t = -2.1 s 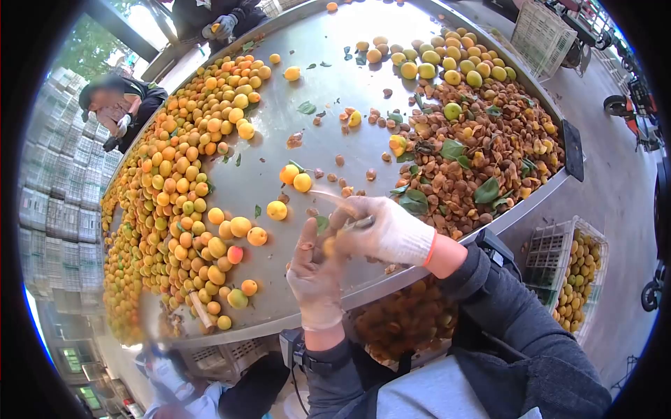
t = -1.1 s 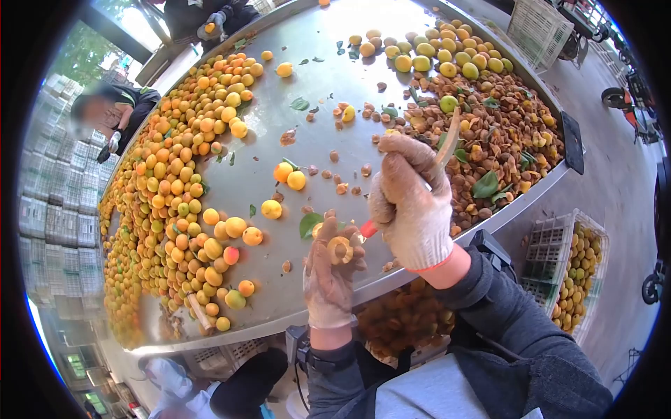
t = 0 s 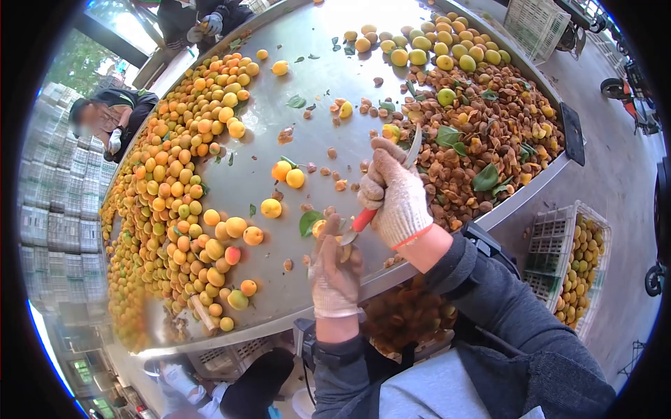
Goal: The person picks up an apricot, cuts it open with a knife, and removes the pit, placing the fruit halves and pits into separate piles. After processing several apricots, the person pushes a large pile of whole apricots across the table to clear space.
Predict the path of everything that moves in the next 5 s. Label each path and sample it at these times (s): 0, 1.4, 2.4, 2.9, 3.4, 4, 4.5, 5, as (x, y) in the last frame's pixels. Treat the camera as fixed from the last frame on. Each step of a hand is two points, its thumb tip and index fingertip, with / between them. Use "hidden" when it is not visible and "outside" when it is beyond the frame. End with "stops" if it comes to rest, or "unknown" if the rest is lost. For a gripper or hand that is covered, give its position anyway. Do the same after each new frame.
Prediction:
curved knife with red scoop end: (401, 173) (409, 150) (346, 217) (334, 254) (341, 248) (334, 248) (335, 250) (347, 231)
orange apricot: (253, 236) (253, 236) (296, 235) (296, 240) (315, 242) (317, 244) (318, 244) (300, 236)
left hand: (331, 235)/(339, 218) (264, 249)/(246, 233) (286, 248)/(289, 216) (285, 255)/(282, 225) (322, 257)/(296, 226) (340, 253)/(303, 224) (335, 246)/(297, 224) (302, 243)/(286, 225)
right hand: (379, 153)/(376, 144) (377, 155)/(371, 147) (335, 224)/(327, 214) (334, 259)/(316, 246) (343, 251)/(335, 245) (340, 261)/(337, 257) (341, 259)/(336, 256) (342, 246)/(321, 229)

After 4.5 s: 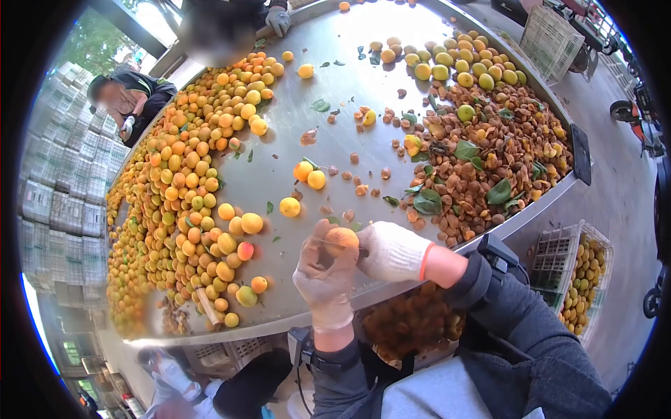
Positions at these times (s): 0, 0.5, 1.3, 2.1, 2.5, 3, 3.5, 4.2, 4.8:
curved knife with red scoop end: (356, 250) (374, 231) (377, 215) (429, 189) (429, 167) (415, 163) (388, 210) (429, 161) (444, 148)
orange apricot: (341, 243) (322, 235) (326, 246) (378, 242) (381, 247) (337, 232) (330, 248) (349, 252) hidden
left hand: (358, 246)/(322, 223) (326, 240)/(310, 223) (325, 253)/(321, 225) (381, 242)/(370, 224) (372, 250)/(377, 223) (338, 240)/(334, 217) (335, 247)/(333, 231) (363, 256)/(345, 243) (270, 289)/(256, 274)
right hand: (361, 260)/(356, 257) (368, 245)/(349, 227) (364, 222)/(356, 208) (386, 201)/(373, 190) (409, 149)/(407, 140) (386, 170)/(377, 163) (364, 218)/(360, 212) (397, 171)/(391, 169) (422, 147)/(407, 156)

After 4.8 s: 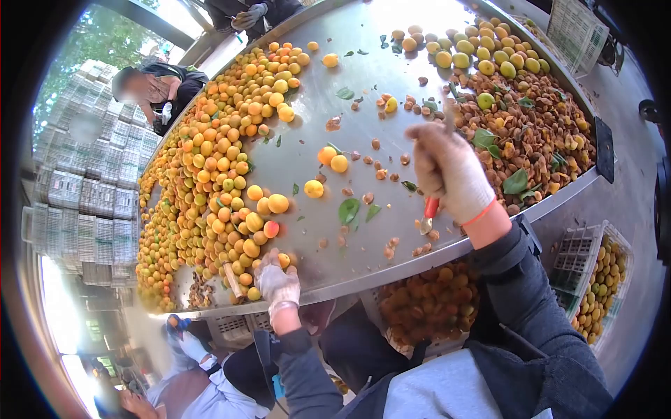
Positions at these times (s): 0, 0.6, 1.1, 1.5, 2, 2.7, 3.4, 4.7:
curved knife with red scoop end: (447, 134) (372, 215) (369, 235) (367, 235) (359, 239) (384, 192) (451, 165) (371, 209)
small orange apricot: (282, 261) (326, 219) (333, 220) (343, 224) (354, 233) (354, 231) (380, 222) (375, 229)
left hand: (291, 266)/(279, 251) (326, 232)/(313, 208) (333, 229)/(330, 207) (349, 230)/(340, 206) (365, 241)/(350, 215) (369, 232)/(348, 205) (370, 221)/(376, 207) (368, 228)/(370, 214)
right hand: (425, 133)/(412, 141) (367, 233)/(357, 231) (368, 241)/(362, 234) (368, 239)/(359, 232) (364, 262)/(358, 263) (369, 225)/(364, 213) (407, 165)/(401, 151) (374, 219)/(376, 212)

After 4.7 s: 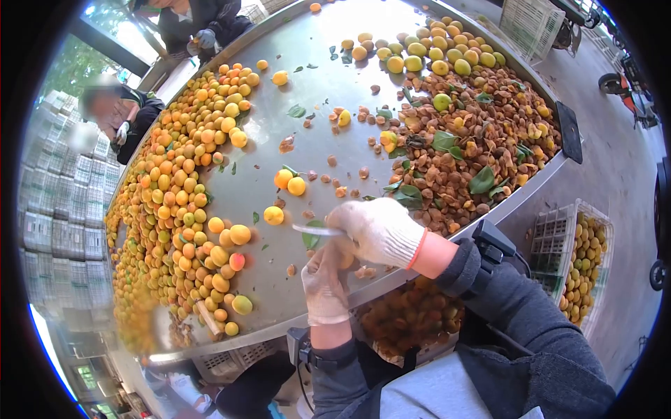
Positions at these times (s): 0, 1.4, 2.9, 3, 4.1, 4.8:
curved knife with red scoop end: (333, 231) (365, 182) (333, 247) (330, 247) (337, 256) (338, 218)
yellow apricot: (274, 216) (274, 220) (317, 243) (316, 244) (324, 252) (330, 246)
left hand: (334, 250)/(334, 236) (287, 219)/(275, 211) (330, 248)/(299, 228) (331, 250)/(302, 227) (334, 259)/(316, 233) (339, 255)/(315, 227)
right hand: (339, 242)/(339, 234) (351, 194)/(346, 184) (337, 265)/(336, 267) (333, 270)/(334, 273) (344, 272)/(339, 267) (319, 245)/(319, 240)

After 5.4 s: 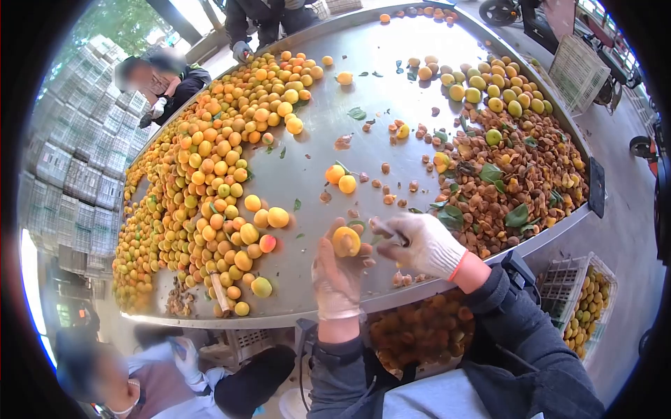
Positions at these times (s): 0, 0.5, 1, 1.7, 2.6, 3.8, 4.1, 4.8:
curved knife with red scoop end: (392, 231) (485, 198) (464, 181) (452, 186) (392, 245) (488, 162) (499, 159) (455, 179)
yellow apricot: (346, 242) (402, 249) (403, 259) (391, 261) (360, 242) (440, 246) (432, 262) hidden
green-yellow apricot: (261, 287) (261, 287) (261, 287) (261, 287) (261, 287) (261, 287) (261, 287) (255, 271)
left hand: (321, 238)/(336, 221) (389, 236)/(398, 228) (395, 240)/(406, 243) (378, 239)/(390, 229) (347, 235)/(357, 222) (442, 251)/(435, 237) (442, 271)/(430, 250) (272, 271)/(268, 270)
right hand: (388, 246)/(384, 228) (446, 191)/(438, 178) (434, 180)/(428, 172) (433, 177)/(430, 166) (379, 247)/(378, 238) (467, 168)/(462, 157) (471, 163)/(467, 155) (443, 156)/(428, 152)

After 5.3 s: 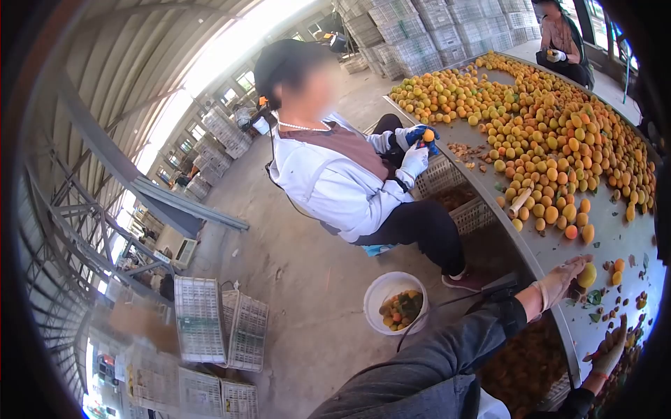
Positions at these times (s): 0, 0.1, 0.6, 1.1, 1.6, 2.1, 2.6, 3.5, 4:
curved knife with red scoop end: (619, 335) (618, 335) (622, 333) (614, 316) (608, 321) (605, 323) (604, 321) (603, 328) (626, 320)
green-yellow apricot: (586, 275) (582, 274) (606, 276) (613, 283) (617, 300) (616, 304) (617, 304) (612, 294) (616, 317)
left hand: (583, 265)/(589, 258) (586, 267)/(589, 258) (605, 281)/(608, 272) (611, 276)/(615, 273) (614, 308)/(620, 289) (613, 315)/(618, 299) (615, 310)/(618, 302) (609, 308)/(618, 290) (609, 322)/(624, 303)
right hand: (622, 328)/(625, 314) (623, 329)/(626, 315) (621, 325)/(620, 316) (608, 317)/(608, 310) (606, 320)/(607, 315) (603, 323)/(606, 313) (601, 321)/(607, 310) (600, 338)/(598, 335) (618, 318)/(620, 310)

